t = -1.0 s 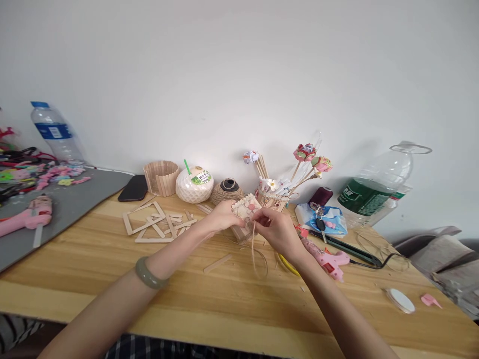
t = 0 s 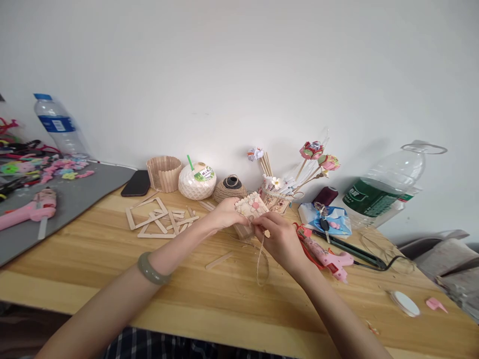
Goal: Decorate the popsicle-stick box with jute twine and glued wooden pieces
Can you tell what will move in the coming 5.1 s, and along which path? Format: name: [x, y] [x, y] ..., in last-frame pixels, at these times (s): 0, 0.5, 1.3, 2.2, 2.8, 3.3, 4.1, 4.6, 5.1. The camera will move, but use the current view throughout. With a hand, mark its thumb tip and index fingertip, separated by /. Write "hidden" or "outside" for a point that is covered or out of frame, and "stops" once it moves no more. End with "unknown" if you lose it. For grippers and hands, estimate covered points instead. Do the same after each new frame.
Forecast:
strand of jute twine: [260, 255] [259, 255] [283, 247] [224, 239] [222, 238] [222, 238] [223, 237] stops
right hand: [257, 225]/[249, 227] [257, 226]/[251, 228] [265, 226]/[264, 228] [258, 222]/[255, 226] [255, 221]/[254, 221] [256, 222]/[252, 224] [258, 222]/[253, 225] [268, 218]/[262, 218] [256, 223]/[254, 223]

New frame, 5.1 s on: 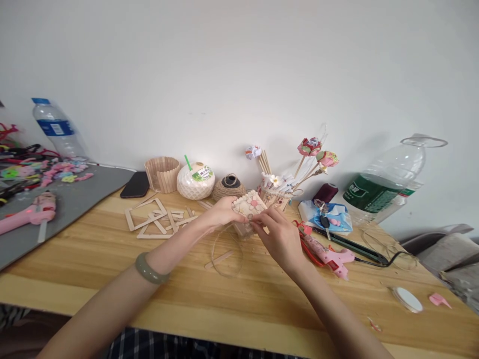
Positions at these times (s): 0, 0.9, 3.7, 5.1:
popsicle-stick box with flower decoration: [249, 211] [253, 216] [244, 217] [237, 201]
strand of jute twine: [222, 233] [221, 235] [251, 237] [255, 224]
left hand: [250, 223]/[254, 210] [251, 225]/[256, 212] [250, 230]/[254, 221] [233, 214]/[242, 203]
right hand: [254, 221]/[252, 221] [276, 229]/[268, 227] [251, 224]/[251, 227] [258, 231]/[260, 241]

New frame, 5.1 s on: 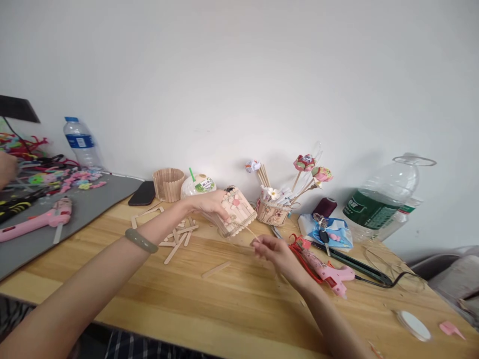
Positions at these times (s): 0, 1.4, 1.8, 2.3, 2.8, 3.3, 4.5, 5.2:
popsicle-stick box with flower decoration: [235, 211] [240, 224] [243, 227] [239, 225] [232, 216] [236, 212] [241, 218] [244, 213]
strand of jute twine: [251, 234] [268, 232] [270, 228] [268, 225] [262, 232] [256, 240] [260, 247] [256, 220]
left hand: [230, 224]/[239, 214] [233, 237]/[245, 223] [233, 242]/[245, 228] [227, 242]/[240, 228] [222, 230]/[232, 218] [232, 222]/[242, 210] [239, 229]/[247, 217] [244, 227]/[253, 212]
right hand: [253, 242]/[255, 252] [271, 229]/[268, 231] [272, 223]/[271, 227] [279, 213]/[279, 222] unknown

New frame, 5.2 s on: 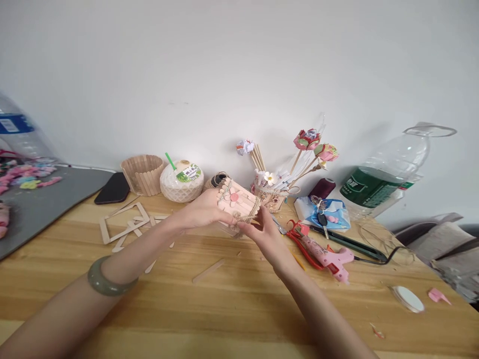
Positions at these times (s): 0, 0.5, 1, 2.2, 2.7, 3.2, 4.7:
strand of jute twine: [253, 213] [253, 213] [253, 214] [260, 214] [260, 212] [260, 213] [251, 232]
left hand: [239, 224]/[249, 204] [237, 225]/[249, 205] [239, 221]/[250, 203] [238, 186]/[255, 203] [248, 206]/[253, 201] [244, 215]/[251, 205] [242, 221]/[253, 210]
right hand: [239, 220]/[245, 199] [238, 219]/[247, 200] [236, 219]/[248, 203] [243, 217]/[266, 197] [242, 217]/[265, 196] [241, 216]/[266, 196] [247, 220]/[241, 217]

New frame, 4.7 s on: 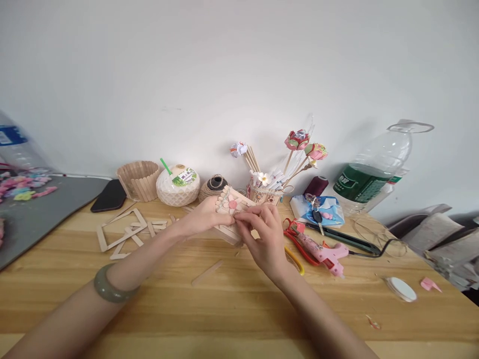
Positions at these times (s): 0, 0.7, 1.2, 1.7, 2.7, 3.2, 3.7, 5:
popsicle-stick box with flower decoration: [234, 212] [229, 214] [232, 211] [229, 208] [227, 205] [225, 205] [223, 205] [235, 213]
strand of jute twine: [245, 231] [241, 237] [241, 239] [249, 230] [230, 250] [232, 248] [238, 246] [218, 244]
left hand: [236, 221]/[247, 210] [235, 208]/[242, 209] [235, 225]/[247, 210] [231, 216]/[240, 202] [230, 210]/[236, 195] [228, 208]/[234, 193] [225, 205]/[229, 195] [238, 225]/[246, 216]
right hand: [241, 220]/[235, 218] [239, 223]/[235, 224] [239, 224]/[236, 226] [255, 210]/[256, 202] [244, 226]/[240, 225] [252, 219]/[236, 220] [245, 228]/[238, 229] [229, 232]/[233, 235]

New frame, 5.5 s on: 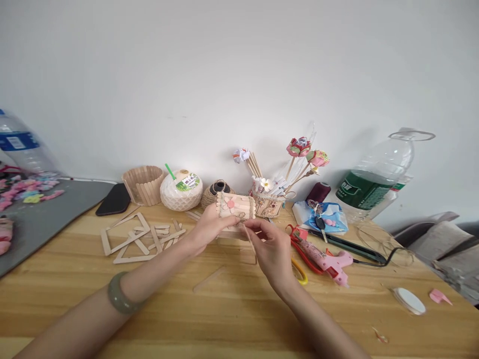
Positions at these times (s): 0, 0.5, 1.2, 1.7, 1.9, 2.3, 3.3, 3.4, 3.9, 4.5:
popsicle-stick box with flower decoration: [235, 213] [236, 212] [230, 210] [239, 224] [240, 224] [239, 221] [240, 222] [241, 222] [239, 220] [237, 218]
strand of jute twine: [251, 244] [257, 244] [262, 257] [261, 249] [261, 248] [259, 254] [264, 264] [264, 263] [273, 242] [266, 242]
left hand: [242, 218]/[247, 209] [245, 220]/[249, 204] [237, 213]/[240, 199] [246, 231]/[258, 216] [247, 233]/[259, 218] [249, 228]/[262, 214] [247, 228]/[257, 211] [246, 228]/[258, 212] [247, 230]/[254, 210] [243, 224]/[249, 203]
right hand: [245, 227]/[241, 228] [248, 225]/[243, 223] [260, 222]/[258, 222] [249, 226]/[248, 230] [253, 224]/[252, 228] [252, 230]/[242, 229] [253, 230]/[244, 229] [253, 230]/[244, 230] [262, 220]/[257, 220] [262, 220]/[261, 228]

